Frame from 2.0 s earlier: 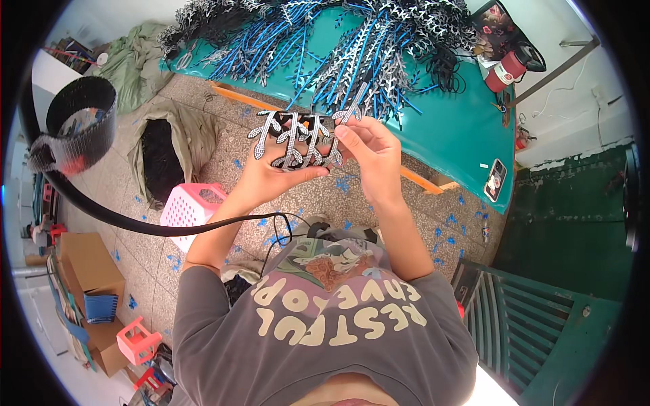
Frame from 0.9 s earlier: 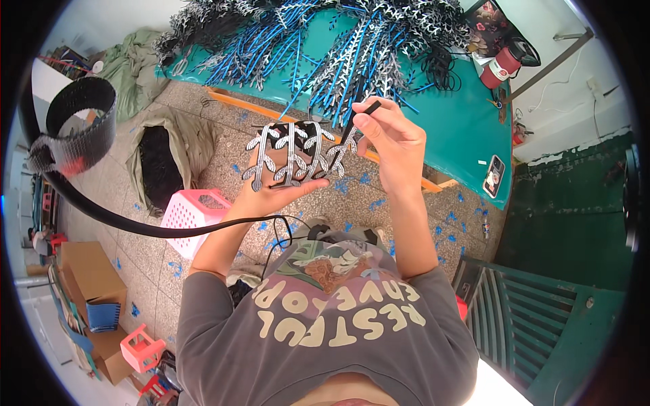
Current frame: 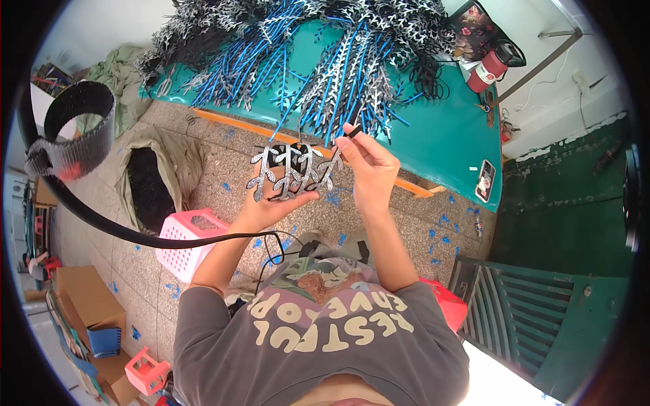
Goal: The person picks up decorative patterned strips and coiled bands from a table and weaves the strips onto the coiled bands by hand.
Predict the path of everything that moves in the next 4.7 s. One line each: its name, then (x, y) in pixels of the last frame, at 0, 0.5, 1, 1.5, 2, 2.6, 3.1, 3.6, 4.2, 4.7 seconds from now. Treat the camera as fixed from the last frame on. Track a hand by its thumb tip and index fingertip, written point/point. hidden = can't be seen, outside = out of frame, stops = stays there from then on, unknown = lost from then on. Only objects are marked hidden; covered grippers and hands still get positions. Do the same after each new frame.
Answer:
coiled band covered with silver leaves: (291, 172) (314, 136) (346, 88) (349, 75) (350, 2) hidden hidden hidden hidden hidden
silver and black leaf strip: hidden hidden hidden hidden hidden (332, 49) (299, 33) (307, 38) (423, 100) (428, 104)
left hand: (317, 198)/(309, 176) (331, 161)/(322, 134) (361, 106)/(356, 97) (354, 84)/(352, 84) (310, 23)/(316, 28) (324, 55)/(325, 62) (297, 25)/(310, 27) (303, 34)/(311, 37) (325, 59)/(325, 64) (343, 110)/(346, 94)
right hand: (340, 144)/(343, 129) (359, 115)/(367, 99) (379, 63)/(369, 62) (379, 64)/(383, 44) (355, 12)/outside (344, 52)/(350, 56) (290, 67)/(291, 70) (382, 99)/(383, 101) (492, 134)/(492, 124) (361, 111)/(367, 95)

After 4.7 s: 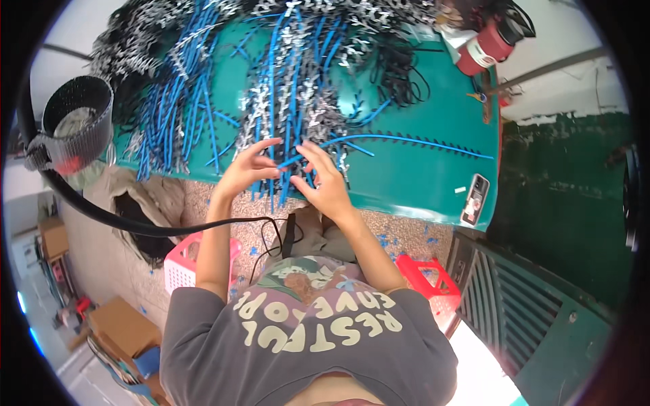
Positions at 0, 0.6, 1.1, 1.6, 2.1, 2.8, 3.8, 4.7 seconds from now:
silver and black leaf strip: (391, 138) (360, 148) (363, 155) (376, 150) (410, 147) (400, 154) (372, 164) (442, 330)
blue backing strip: (391, 137) (360, 146) (363, 153) (376, 149) (410, 147) (469, 148) (546, 205) hidden
left hand: (275, 174)/(278, 143) (270, 171)/(273, 169) (280, 176)/(281, 171) (286, 174)/(287, 172) (328, 175)/(327, 172) (219, 186)/(221, 187) (228, 172)/(229, 175) (319, 340)/(335, 321)
right hand: (295, 179)/(301, 150) (281, 175)/(283, 168) (287, 175)/(289, 172) (291, 175)/(295, 175) (342, 172)/(338, 171) (513, 148)/(508, 146) (545, 209)/(544, 207) (487, 318)/(489, 316)

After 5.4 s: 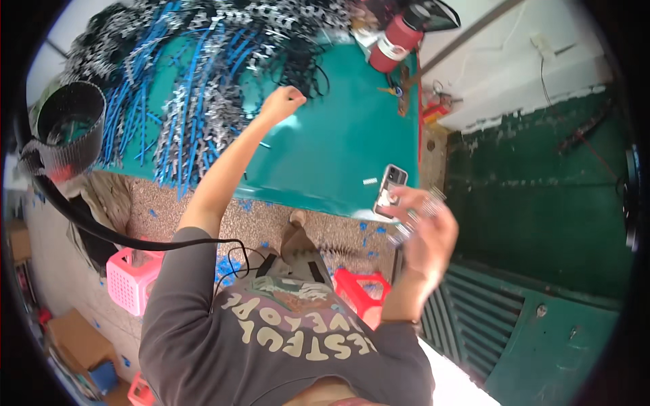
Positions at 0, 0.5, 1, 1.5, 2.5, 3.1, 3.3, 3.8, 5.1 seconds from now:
silver and black leaf strip: (376, 252) (342, 216) (306, 249) (285, 238) (289, 238) (292, 236) (296, 251) (320, 308) (268, 308)
black coiled band: hidden hidden hidden hidden (328, 82) (323, 75) (332, 142) (309, 273) (253, 284)
black coiled band: hidden hidden hidden hidden (335, 80) (334, 56) stops
bunch of black coiled bands: (303, 71) (307, 81) (308, 90) (311, 108) (305, 136) stops
left hand: (304, 101)/(299, 99) (305, 122)/(308, 114) (298, 138)/(310, 127) (297, 142)/(309, 141) (325, 67)/(326, 61) (333, 58)/(337, 64) (330, 135)/(331, 143) (291, 238)/(299, 228) (262, 264)/(266, 269)
right hand: (417, 213)/(414, 205) (344, 230)/(339, 220) (310, 277)/(310, 269) (287, 248)/(286, 244) (288, 245)/(287, 243) (293, 239)/(291, 238) (310, 254)/(314, 251) (305, 296)/(313, 293) (273, 309)/(273, 305)

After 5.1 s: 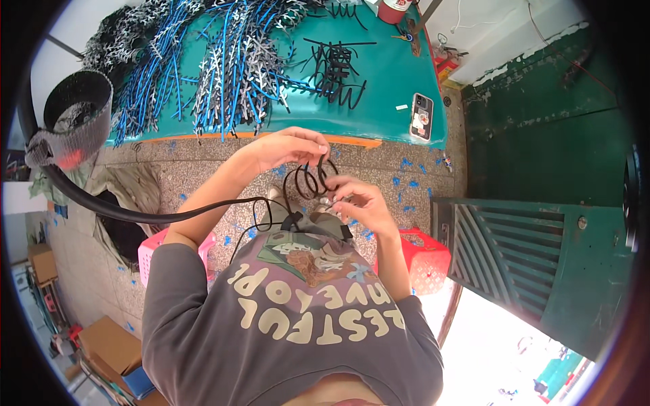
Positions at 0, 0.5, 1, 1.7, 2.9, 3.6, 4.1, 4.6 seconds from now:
silver and black leaf strip: (330, 206) (351, 188) (368, 174) (362, 210) (372, 182) (320, 169) (283, 164) (247, 163)
black coiled band: (313, 179) (365, 150) (383, 156) (383, 155) (379, 143) (282, 158) (254, 184) (231, 189)
left hand: (322, 151)/(325, 160) (333, 166)/(342, 164) (343, 189)/(351, 189) (337, 211)/(350, 198) (358, 172)/(358, 162) (279, 137)/(278, 137) (225, 137)/(235, 131) (192, 132)/(200, 137)
right hand: (335, 206)/(335, 202) (340, 192)/(354, 184) (363, 216)/(374, 208) (363, 215)/(378, 213) (362, 206)/(382, 180) (336, 185)/(339, 183) (311, 169)/(316, 161) (268, 165)/(275, 157)

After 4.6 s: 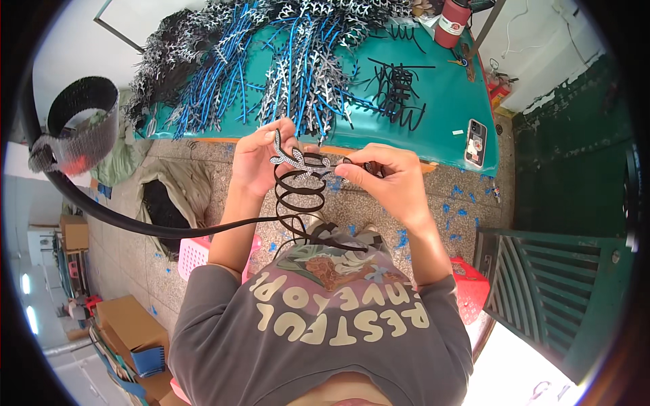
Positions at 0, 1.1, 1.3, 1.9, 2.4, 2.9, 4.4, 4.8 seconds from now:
silver and black leaf strip: (320, 167) (343, 164) (348, 164) (352, 162) (376, 142) (375, 174) (370, 181) (374, 184)
black coiled band: (301, 190) (322, 176) (329, 176) (339, 180) (365, 166) (352, 180) (353, 182) (363, 190)
left hand: (270, 132)/(276, 137) (311, 162)/(316, 157) (310, 164)/(315, 159) (322, 157)/(327, 152) (362, 149)/(362, 145) (335, 165)/(337, 161) (339, 178)/(338, 170) (340, 186)/(340, 175)
right hand: (341, 171)/(347, 164) (362, 168)/(360, 167) (366, 165)/(368, 159) (365, 165)/(358, 155) (375, 152)/(382, 143) (397, 176)/(397, 174) (389, 195)/(393, 175) (396, 188)/(402, 172)

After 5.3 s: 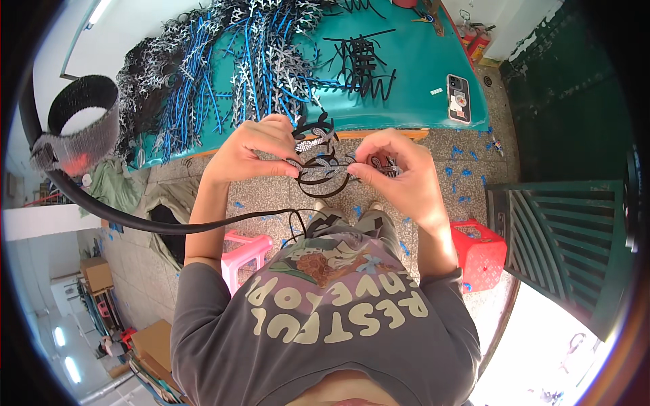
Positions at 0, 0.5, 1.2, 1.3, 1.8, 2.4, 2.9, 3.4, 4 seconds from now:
silver and black leaf strip: (331, 167) (326, 165) (320, 154) (317, 154) (321, 159) (319, 165) (324, 157) (331, 150) (326, 165)
black coiled band: (322, 174) (323, 180) (325, 175) (328, 175) (327, 174) (327, 180) (335, 178) (328, 164) (322, 176)
left hand: (295, 180)/(295, 165) (293, 191)/(295, 174) (292, 172)/(297, 158) (290, 173)/(300, 157) (306, 173)/(307, 150) (303, 184)/(299, 164) (300, 178)/(308, 162) (314, 171)/(315, 157) (295, 188)/(290, 176)
right hand: (355, 169)/(362, 155) (346, 164)/(354, 149) (333, 166)/(339, 158) (328, 168)/(338, 159) (355, 171)/(358, 162) (350, 162)/(354, 154) (342, 172)/(340, 159) (331, 161)/(337, 130) (362, 152)/(367, 148)

